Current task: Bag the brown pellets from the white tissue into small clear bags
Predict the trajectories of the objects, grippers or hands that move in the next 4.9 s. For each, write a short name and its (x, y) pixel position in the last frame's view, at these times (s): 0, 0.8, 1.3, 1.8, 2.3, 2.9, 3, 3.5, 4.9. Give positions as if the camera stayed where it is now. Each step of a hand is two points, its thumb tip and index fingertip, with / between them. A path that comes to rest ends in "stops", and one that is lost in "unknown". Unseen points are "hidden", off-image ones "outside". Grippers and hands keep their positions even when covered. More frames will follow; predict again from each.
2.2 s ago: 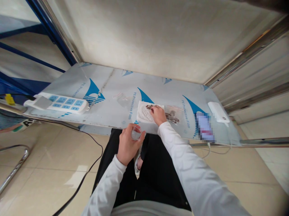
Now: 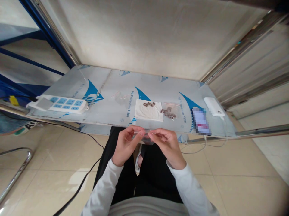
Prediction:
small clear zip bag: (146, 137) (149, 142) (151, 135) (171, 110) hidden hidden hidden hidden hidden
small clear zip bag: (121, 97) (121, 97) (121, 97) (120, 99) (125, 100) (136, 131) (137, 133) (138, 131) (133, 136)
left hand: (144, 132)/(144, 132) (148, 134)/(149, 138) (149, 130)/(151, 132) (124, 100)/(122, 97) (128, 99)/(128, 98) (137, 130)/(137, 130) (139, 134)/(138, 131) (144, 133)/(141, 129) (140, 136)/(137, 133)
right hand: (149, 135)/(148, 135) (151, 136)/(151, 138) (155, 130)/(153, 131) (179, 102)/(186, 99) (165, 106)/(164, 100) (144, 126)/(139, 128) (146, 129)/(139, 132) (151, 115)/(150, 114) (155, 104)/(154, 103)

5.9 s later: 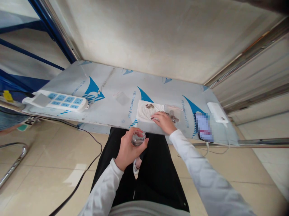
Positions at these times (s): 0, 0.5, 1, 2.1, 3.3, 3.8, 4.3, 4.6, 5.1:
small clear zip bag: (138, 139) (136, 137) (137, 138) (141, 139) (139, 139) (149, 142) (149, 154) (147, 151) (149, 155)
left hand: (146, 138)/(142, 134) (143, 136)/(139, 133) (146, 139)/(142, 132) (135, 131)/(135, 132) (133, 132)/(134, 133) (144, 140)/(145, 139) (145, 146)/(145, 142) (143, 146)/(144, 145) (146, 148)/(146, 147)
right hand: (154, 119)/(151, 117) (154, 107)/(153, 107) (142, 132)/(140, 129) (153, 108)/(151, 106) (153, 109)/(153, 110) (157, 144)/(151, 140) (154, 151)/(154, 150) (151, 148)/(150, 145) (155, 149)/(156, 151)

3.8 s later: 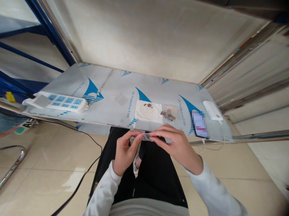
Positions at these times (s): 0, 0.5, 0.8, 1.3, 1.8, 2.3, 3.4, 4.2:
small clear zip bag: (145, 137) (145, 147) (144, 145) (146, 149) (149, 147) (169, 129) (174, 111) hidden
small clear zip bag: (120, 98) (120, 98) (120, 98) (120, 98) (120, 98) (120, 98) (141, 124) (141, 139)
left hand: (141, 137)/(142, 136) (142, 142)/(142, 138) (141, 142)/(141, 141) (144, 143)/(143, 143) (146, 141)/(150, 143) (132, 113)/(136, 120) (143, 125)/(141, 122) (143, 144)/(141, 139)
right hand: (153, 139)/(147, 136) (151, 145)/(151, 145) (147, 143)/(147, 140) (152, 144)/(152, 146) (154, 141)/(154, 145) (171, 118)/(170, 117) (145, 123)/(141, 121) (145, 146)/(143, 141)

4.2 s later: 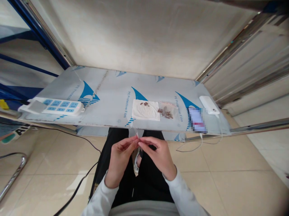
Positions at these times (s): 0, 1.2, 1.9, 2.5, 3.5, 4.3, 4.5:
small clear zip bag: (137, 137) (136, 144) (135, 148) (127, 145) (128, 138) (125, 136) (129, 129)
left hand: (138, 142)/(137, 137) (135, 144)/(135, 147) (137, 147)/(139, 141) (132, 144)/(130, 140) (134, 134)/(131, 134) (130, 134)/(127, 133) (134, 128)/(131, 126)
right hand: (141, 144)/(139, 139) (140, 148)/(135, 146) (140, 143)/(139, 143) (149, 106)/(146, 104) (145, 104)/(144, 103) (147, 103)/(145, 102) (139, 108)/(139, 105)

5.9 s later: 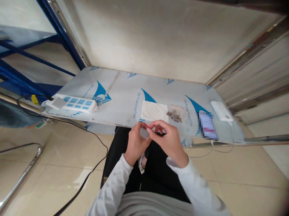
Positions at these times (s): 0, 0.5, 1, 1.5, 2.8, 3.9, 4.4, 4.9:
small clear zip bag: (144, 133) (165, 156) (164, 157) (162, 158) (162, 158) (172, 138) (174, 112) hidden
left hand: (150, 133)/(147, 130) (171, 162)/(168, 144) (162, 154)/(159, 152) (161, 152)/(158, 151) (164, 156)/(161, 152) (150, 159)/(150, 152) (145, 177)/(145, 170) (148, 176)/(148, 173)
right hand: (150, 127)/(149, 126) (172, 156)/(170, 159) (175, 158)/(170, 149) (170, 154)/(165, 154) (167, 156)/(163, 154) (175, 127)/(175, 127) (177, 107)/(178, 105) unknown

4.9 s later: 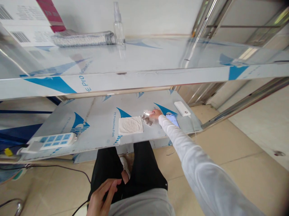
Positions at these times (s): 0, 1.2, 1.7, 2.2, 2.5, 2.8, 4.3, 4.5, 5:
left hand: (117, 186)/(121, 183) (104, 166)/(109, 164) (104, 137)/(101, 130) (106, 137)/(108, 129) (106, 137)/(110, 133) (107, 138)/(110, 133) (107, 137)/(110, 132) (108, 137)/(110, 133) (117, 135)/(119, 134)

